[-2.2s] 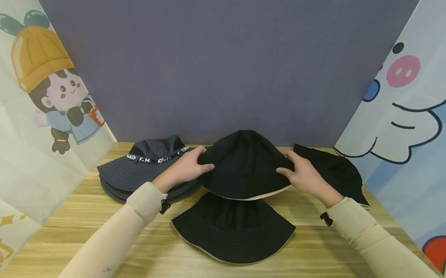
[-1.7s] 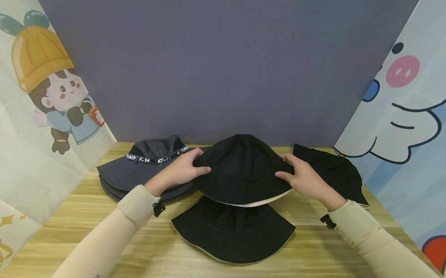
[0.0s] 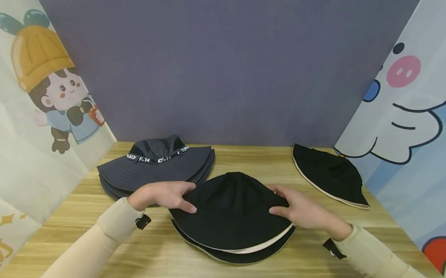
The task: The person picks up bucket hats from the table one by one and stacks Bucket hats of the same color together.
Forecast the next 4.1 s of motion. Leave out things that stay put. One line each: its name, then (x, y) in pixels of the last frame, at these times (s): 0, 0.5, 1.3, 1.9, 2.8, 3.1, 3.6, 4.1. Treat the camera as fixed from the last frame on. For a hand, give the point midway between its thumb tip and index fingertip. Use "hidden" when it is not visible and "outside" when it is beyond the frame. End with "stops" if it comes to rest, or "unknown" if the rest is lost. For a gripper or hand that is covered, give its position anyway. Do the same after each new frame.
left hand: (197, 208) (200, 216) (199, 222) stops
right hand: (268, 202) (267, 219) (265, 220) (270, 219) (275, 212) (287, 195) (304, 172) (325, 166)

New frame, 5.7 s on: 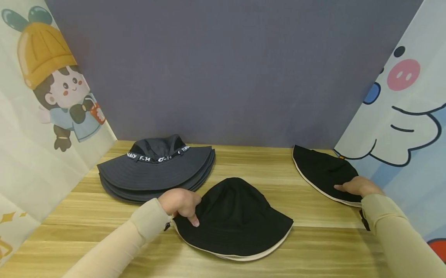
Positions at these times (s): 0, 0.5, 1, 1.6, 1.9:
black bucket hat with cream trim: hidden (325, 174) (313, 175) (296, 176) hidden

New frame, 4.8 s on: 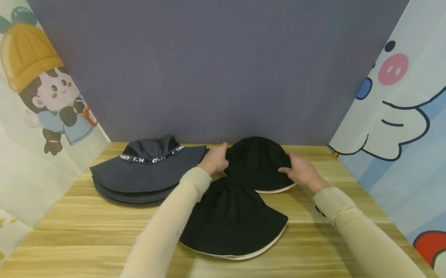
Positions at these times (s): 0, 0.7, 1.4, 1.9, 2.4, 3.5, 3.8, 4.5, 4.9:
black bucket hat with cream trim: (257, 164) (255, 154) (247, 158) (242, 164) (236, 173) (226, 199) (225, 205) (226, 213) (227, 214)
left hand: (228, 153) (225, 143) (214, 150) (206, 158) (199, 168) (177, 194) (177, 205) (184, 218) (188, 217)
right hand: (286, 161) (287, 152) (280, 155) (275, 161) (270, 168) (261, 192) (261, 197) (258, 204) (259, 207)

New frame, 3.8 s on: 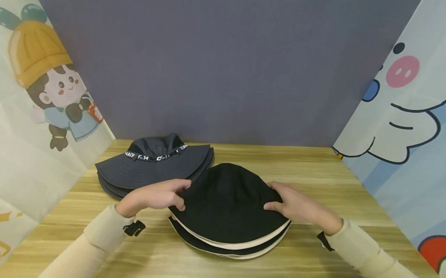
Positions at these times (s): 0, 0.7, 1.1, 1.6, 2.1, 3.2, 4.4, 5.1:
black bucket hat with cream trim: (229, 205) (229, 213) (230, 213) (231, 213) (230, 213) (246, 199) (262, 183) (269, 176)
left hand: (181, 203) (188, 216) (192, 215) (198, 216) (214, 222) (234, 210) (254, 191) (261, 184)
right hand: (265, 197) (262, 204) (263, 207) (263, 211) (250, 222) (264, 212) (279, 194) (286, 187)

